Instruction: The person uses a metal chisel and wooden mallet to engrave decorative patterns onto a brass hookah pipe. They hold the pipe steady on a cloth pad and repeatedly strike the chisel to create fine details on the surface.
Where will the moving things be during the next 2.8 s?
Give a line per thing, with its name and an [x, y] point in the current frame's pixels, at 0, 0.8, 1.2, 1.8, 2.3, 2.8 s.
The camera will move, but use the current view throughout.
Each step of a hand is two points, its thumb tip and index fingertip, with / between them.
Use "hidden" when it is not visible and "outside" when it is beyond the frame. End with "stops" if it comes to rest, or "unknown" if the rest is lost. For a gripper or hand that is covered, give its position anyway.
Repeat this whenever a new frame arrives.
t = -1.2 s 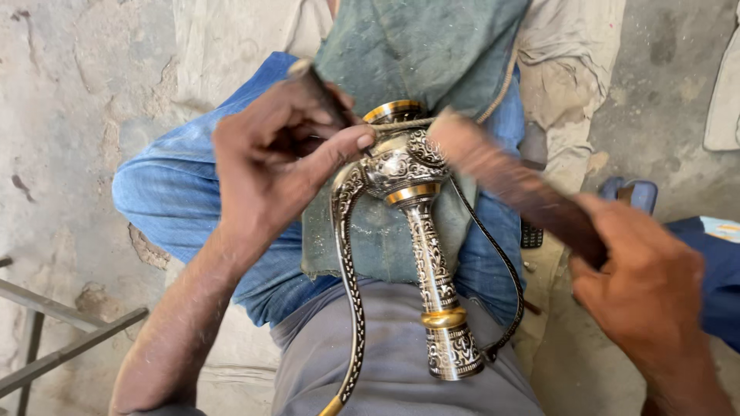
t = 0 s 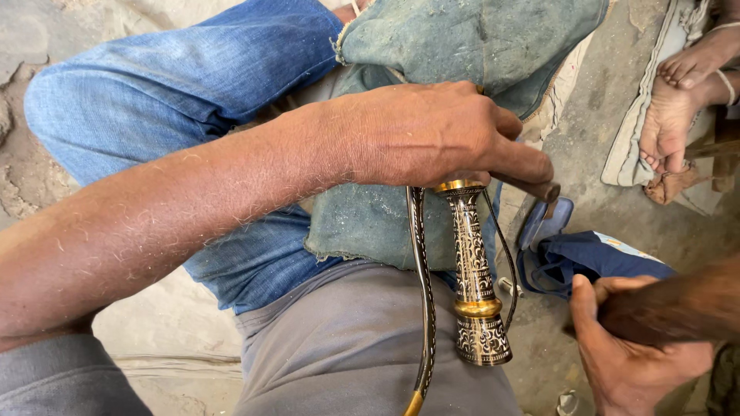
metal chisel: [526, 184] [525, 179] [528, 195] [529, 202] [533, 196] [539, 192]
dark wooden mallet stick: [671, 310] [656, 303] [601, 259] [613, 280] [677, 326] [679, 290]
left hand: [491, 189]/[557, 173] [495, 196]/[554, 162] [511, 184]/[562, 183] [514, 183]/[553, 187] [513, 186]/[554, 181] [501, 194]/[560, 180]
right hand: [573, 279]/[601, 284] [566, 294]/[609, 277] [530, 287]/[556, 285] [549, 283]/[570, 288] [572, 279]/[592, 287] [568, 287]/[591, 291]

